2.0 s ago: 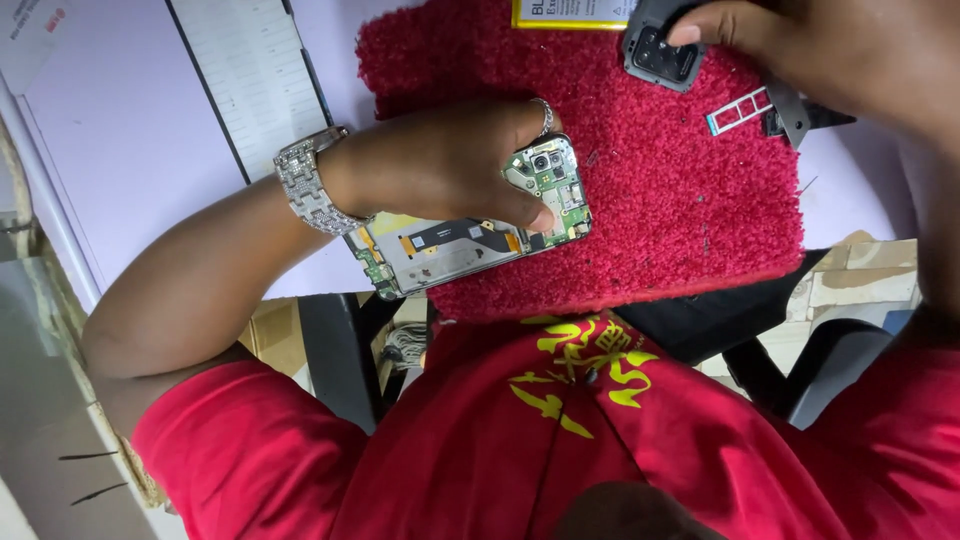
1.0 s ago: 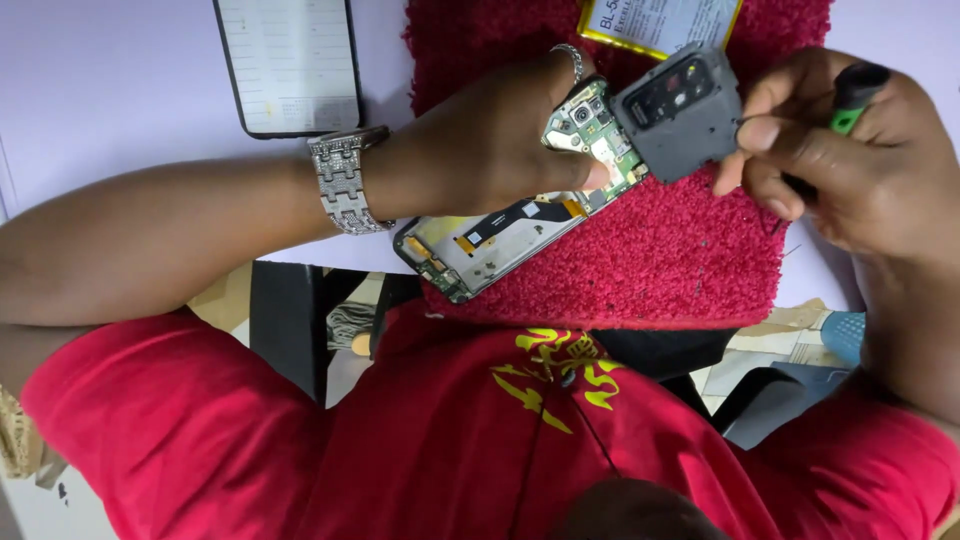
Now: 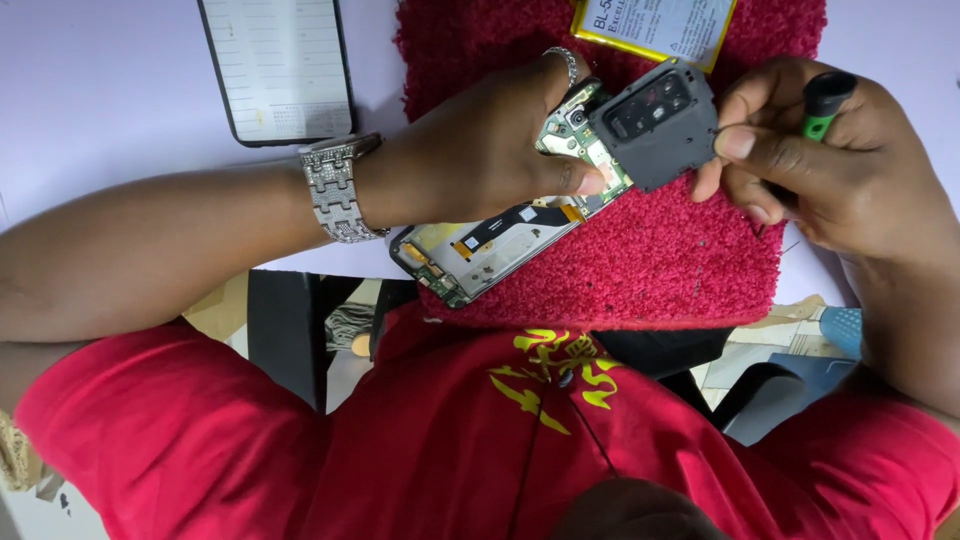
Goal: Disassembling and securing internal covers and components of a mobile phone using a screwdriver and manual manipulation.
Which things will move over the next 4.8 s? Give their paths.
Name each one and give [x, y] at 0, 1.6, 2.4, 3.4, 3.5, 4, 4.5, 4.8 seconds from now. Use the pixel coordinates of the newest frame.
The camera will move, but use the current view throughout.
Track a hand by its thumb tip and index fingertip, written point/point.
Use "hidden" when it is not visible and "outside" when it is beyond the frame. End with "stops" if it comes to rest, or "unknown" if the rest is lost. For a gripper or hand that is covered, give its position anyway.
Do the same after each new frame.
opened smartphone with exposed circuit board: [513, 210] [533, 210] stops
black plastic camera cover: [655, 125] hidden hidden hidden hidden [756, 60] hidden hidden
green-handled screwdriver: [818, 120] hidden [724, 136] [723, 140] [721, 139] [780, 106] [746, 92] [735, 74]
left hand: [603, 180]/[589, 123] [604, 194]/[569, 137] [602, 189]/[595, 123] [597, 191]/[595, 131] [597, 190]/[596, 123] [604, 190]/[568, 115] [602, 194]/[584, 111] [601, 191]/[562, 130]

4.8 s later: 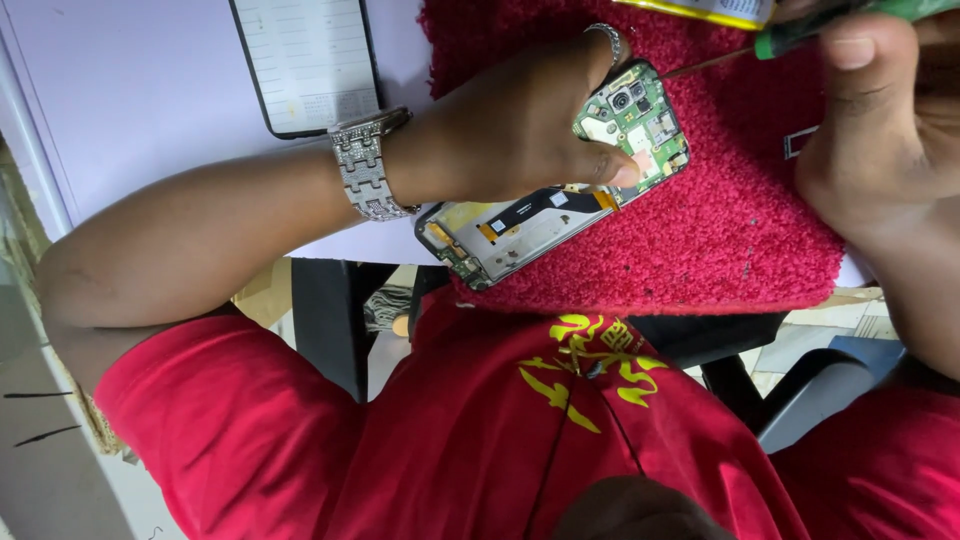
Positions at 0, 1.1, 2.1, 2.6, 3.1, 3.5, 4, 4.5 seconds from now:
green-handled screwdriver: [787, 37] [786, 36] [778, 46] [776, 35] [776, 37] [778, 75] [713, 90] [774, 40]
left hand: [632, 174]/[589, 110] [633, 174]/[594, 111] [631, 175]/[602, 111] [630, 177]/[594, 111] [631, 175]/[593, 110] [634, 170]/[622, 65] [629, 170]/[594, 108] [633, 169]/[621, 66]
right hand: [873, 26]/[831, 34] [840, 18]/[809, 30] [811, 31]/[823, 10] [834, 10]/[825, 24] [827, 11]/[863, 19] [806, 90]/[807, 87] [683, 152]/[679, 75] [732, 76]/[723, 56]

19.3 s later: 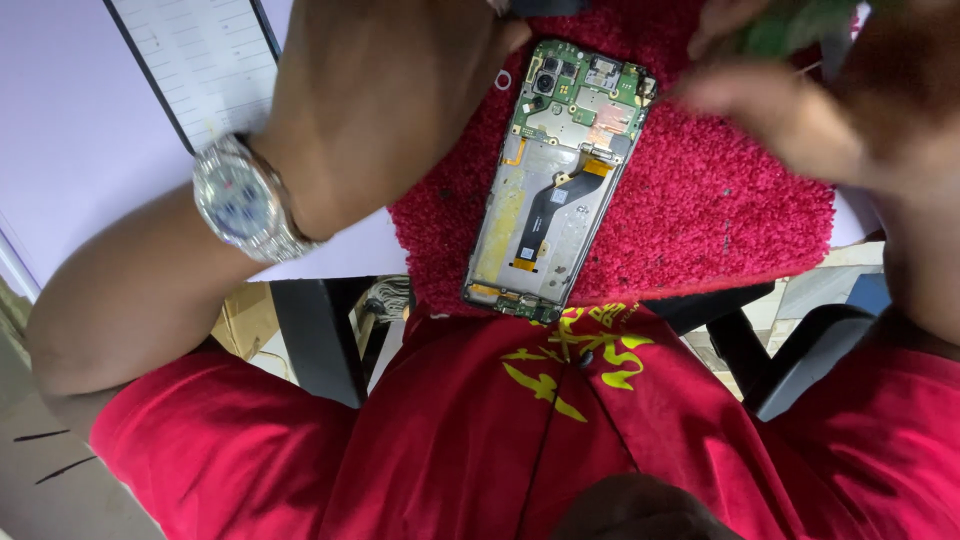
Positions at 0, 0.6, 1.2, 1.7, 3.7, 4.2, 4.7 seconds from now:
opened smartphone with exposed circuit board: [559, 180] [566, 186] [567, 185] [568, 185] [545, 186] [541, 186] [526, 224]
green-handled screwdriver: [773, 37] [750, 94] [757, 64] [754, 78] hidden hidden hidden
left hand: [528, 20]/[458, 46] [577, 125]/[608, 94] [582, 120]/[608, 86] [584, 114]/[611, 85] [586, 79]/[571, 67] [551, 122]/[643, 65] [533, 174]/[490, 115]
right hand: [707, 68]/[697, 65] [718, 131]/[705, 76] [705, 117]/[712, 55] [770, 75]/[695, 54] unknown

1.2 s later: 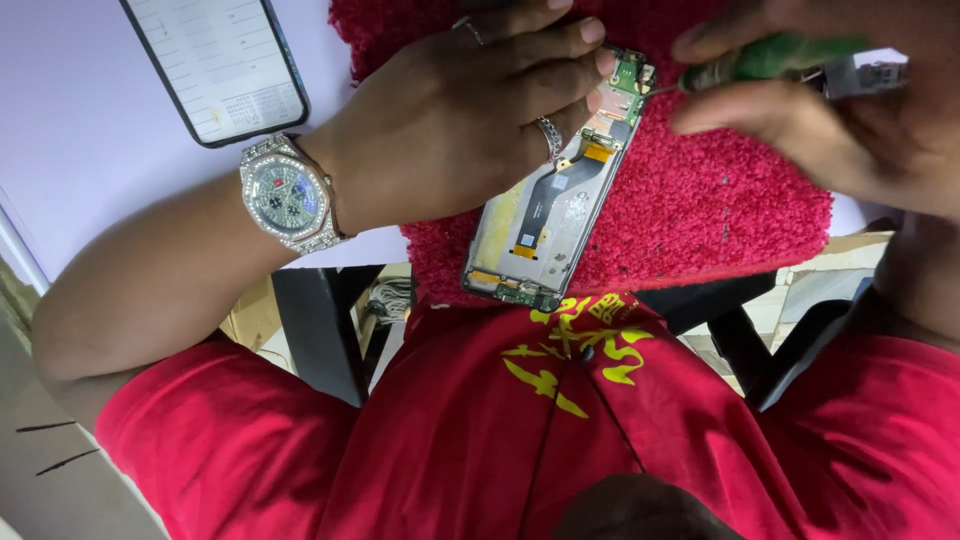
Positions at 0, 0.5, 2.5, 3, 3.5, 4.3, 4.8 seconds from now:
opened smartphone with exposed circuit board: [564, 180] [565, 180] [542, 180] [539, 182] [523, 213] [510, 205] [505, 224]
left hand: [579, 116]/[603, 83] [580, 111]/[607, 82] [582, 76]/[568, 65] [549, 119]/[637, 62] [528, 164]/[488, 107] [471, 190]/[461, 133] [476, 212]/[453, 152]
right hand: [700, 115]/[706, 55] [758, 69]/[687, 51] unknown

